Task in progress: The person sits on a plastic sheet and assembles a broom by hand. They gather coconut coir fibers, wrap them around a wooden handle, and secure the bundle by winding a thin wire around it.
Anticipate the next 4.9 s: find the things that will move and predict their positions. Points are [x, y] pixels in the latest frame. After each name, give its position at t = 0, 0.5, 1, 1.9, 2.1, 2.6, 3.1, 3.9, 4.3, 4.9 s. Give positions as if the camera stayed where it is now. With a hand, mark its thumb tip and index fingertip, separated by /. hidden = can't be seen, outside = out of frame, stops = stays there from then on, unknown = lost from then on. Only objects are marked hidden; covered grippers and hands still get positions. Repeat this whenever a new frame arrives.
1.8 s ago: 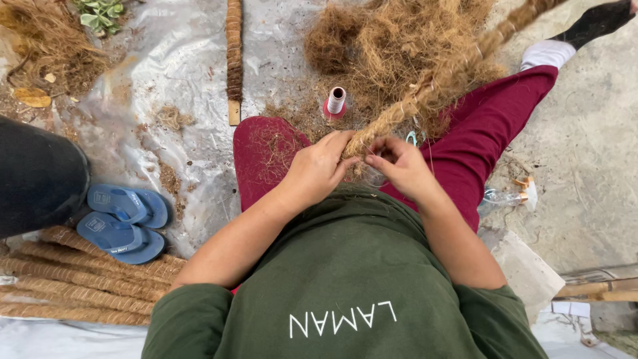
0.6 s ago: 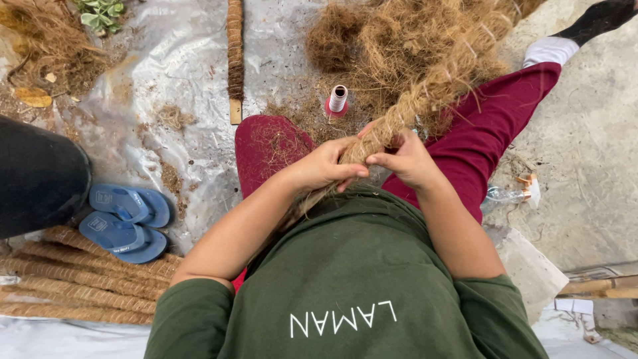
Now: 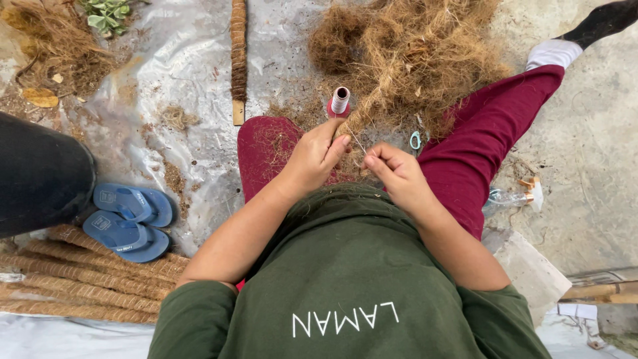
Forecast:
coir-wrapped wooden pole: [391, 82] [413, 93] [431, 101] [389, 81] [387, 81] [429, 100] [425, 94] [414, 89] [437, 104] [419, 85]
thin white wire: [359, 144] [364, 145] [368, 159] [365, 138] [367, 136] [370, 160] [374, 148] [373, 147] [374, 159] [370, 146]
left hand: [349, 136]/[346, 117] [350, 140]/[362, 149] [358, 143]/[364, 170] [343, 139]/[341, 134] [342, 136]/[347, 134] [357, 148]/[369, 173] [369, 159]/[361, 141] [350, 143]/[365, 148] [361, 147]/[370, 165] [357, 147]/[353, 150]
right hand: [367, 159]/[364, 165] [370, 151]/[371, 150] [370, 165]/[362, 139] [375, 152]/[372, 164] [376, 144]/[374, 156] [374, 164]/[368, 138] [378, 143]/[381, 123] [376, 151]/[375, 139] [376, 156]/[378, 143] [378, 154]/[380, 160]

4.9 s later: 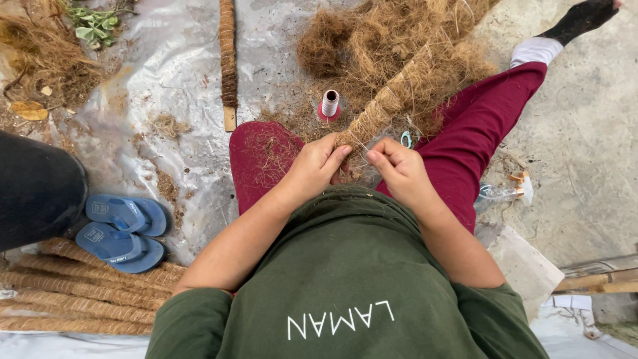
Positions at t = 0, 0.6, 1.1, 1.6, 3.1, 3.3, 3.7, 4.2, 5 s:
coir-wrapped wooden pole: [407, 86] [422, 101] [421, 97] [410, 89] [460, 113] [466, 116] [450, 120] [458, 118] [455, 124]
clump of brown coir fiber: [323, 46] [323, 46] [323, 46] [323, 46] [323, 46] [325, 44] [335, 34] [348, 29] [322, 67]
thin white wire: [362, 147] [363, 160] [367, 149] [377, 149] hidden hidden hidden hidden hidden
left hand: [349, 148]/[346, 152] [351, 158]/[358, 167] [357, 154]/[352, 165] [354, 148]/[359, 158] [310, 57]/[284, 66] [322, 57]/[298, 66] [334, 36]/[330, 23] [327, 37]/[331, 26] [308, 91]/[306, 83]
right hand: [370, 155]/[372, 161] [370, 163]/[367, 135] [375, 146]/[379, 130] [372, 153]/[367, 134] [380, 165]/[379, 167] [378, 172]/[382, 182] [378, 167]/[380, 173] [378, 162]/[383, 173] [378, 166]/[385, 177]

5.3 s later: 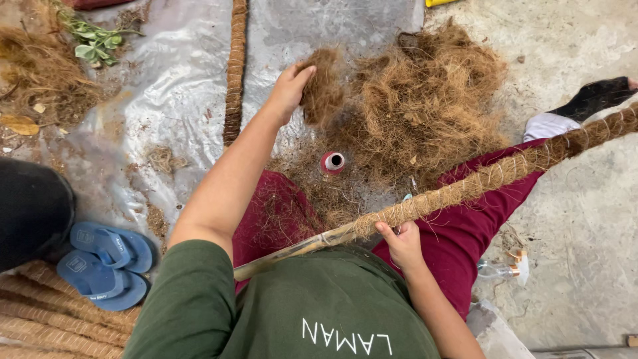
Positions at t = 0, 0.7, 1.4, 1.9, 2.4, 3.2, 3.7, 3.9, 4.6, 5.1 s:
clump of brown coir fiber: [322, 88] [310, 112] [355, 49] [330, 46] [298, 43] [309, 68] [270, 119] [270, 104] [284, 151] [296, 119]
left hand: [318, 61]/[321, 59] [296, 101]/[288, 102] [379, 39]/outside unknown
right hand: [371, 216]/[382, 232] [373, 220]/[374, 223] [374, 219]/[375, 220] [369, 216]/[372, 221] [374, 220]/[373, 220] [367, 217]/[375, 229] [369, 220]/[378, 231] [369, 219]/[392, 238] [372, 226]/[372, 228] [363, 230]/[369, 215]

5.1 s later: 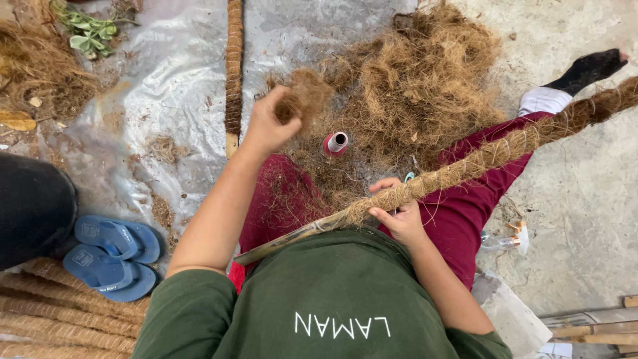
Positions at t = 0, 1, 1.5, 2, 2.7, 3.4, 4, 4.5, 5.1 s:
coir-wrapped wooden pole: [454, 174] [476, 203] [466, 202] [459, 186] [449, 178] [454, 180] [452, 181] [449, 167] [449, 171]
clump of brown coir fiber: [301, 98] [352, 156] [266, 57] [330, 146] [351, 198] [362, 213] [360, 219] [357, 220] [359, 213]
left hand: [299, 116]/[299, 102] [351, 158]/[367, 154] [282, 49]/[276, 36] [322, 133]/[332, 117] [339, 189]/[357, 155] [368, 219]/[367, 192] [366, 214]/[364, 194] [374, 216]/[367, 198] [375, 209]/[356, 191]
right hand: [368, 209]/[373, 194] [370, 215]/[373, 210] [383, 216]/[385, 211] [396, 203]/[401, 197] [390, 201]/[396, 185] [389, 201]/[394, 184] [383, 200]/[386, 188] [382, 198]/[382, 191] [377, 202]/[383, 183]

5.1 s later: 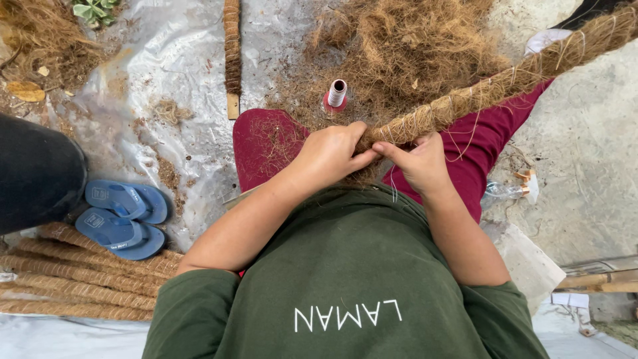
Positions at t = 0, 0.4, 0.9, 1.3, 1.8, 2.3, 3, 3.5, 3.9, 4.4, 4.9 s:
coir-wrapped wooden pole: [451, 107] [451, 100] [450, 93] [448, 98] [448, 99] [452, 99] [447, 93] [440, 92] stops
clump of brown coir fiber: [361, 160] [343, 158] [340, 152] [342, 147] [339, 145] [349, 150] [351, 169] [356, 164] [354, 168] [347, 173] [340, 178]
thin white wire: [393, 186] [391, 186] [382, 182] [384, 179] [384, 178] [387, 178] [385, 182] [385, 183] [387, 181] [381, 184] [378, 187]
left hand: [378, 154]/[358, 138] [322, 124]/[333, 93] [346, 127]/[356, 131] [304, 123]/[345, 122] [319, 114]/[327, 98] [345, 143]/[347, 142] [357, 152]/[361, 144] [357, 175]/[362, 138] [343, 175]/[369, 146] [363, 158]/[369, 150] [358, 161]/[365, 145]
right hand: [378, 146]/[384, 129] [383, 143]/[391, 116] [379, 140]/[400, 109] [382, 138]/[402, 116] [382, 136]/[416, 114] [387, 138]/[399, 110] [377, 140]/[402, 117] [372, 143]/[378, 129] [374, 142]/[380, 123] [377, 141]/[385, 113] [373, 145]/[381, 117]

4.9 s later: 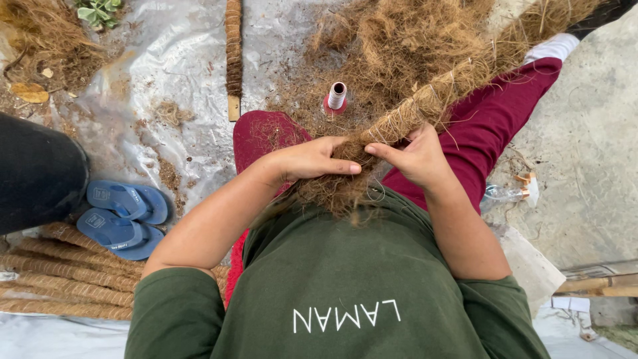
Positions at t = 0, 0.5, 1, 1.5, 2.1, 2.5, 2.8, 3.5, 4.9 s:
coir-wrapped wooden pole: [439, 95] [451, 116] [452, 120] [451, 117] [456, 121] [447, 107] [436, 100] stops
clump of brown coir fiber: [339, 179] [345, 181] [354, 175] [355, 175] [350, 168] [345, 179] [345, 178] [331, 183] [341, 167]
thin white wire: [377, 189] [381, 156] [385, 123] hidden hidden hidden hidden hidden hidden
left hand: [357, 163]/[365, 147] [344, 157]/[346, 159] [341, 176]/[357, 150] [342, 177]/[364, 145] [335, 182]/[325, 165] [373, 167]/[381, 132] [367, 181]/[373, 159] [362, 160]/[372, 154] [335, 136]/[344, 139]
right hand: [372, 148]/[381, 120] [380, 165]/[404, 140] [384, 164]/[392, 136] [378, 160]/[383, 135] [383, 158]/[394, 132] [377, 153]/[383, 130] [374, 150]/[380, 125] [370, 152]/[371, 131] [374, 149]/[380, 129]

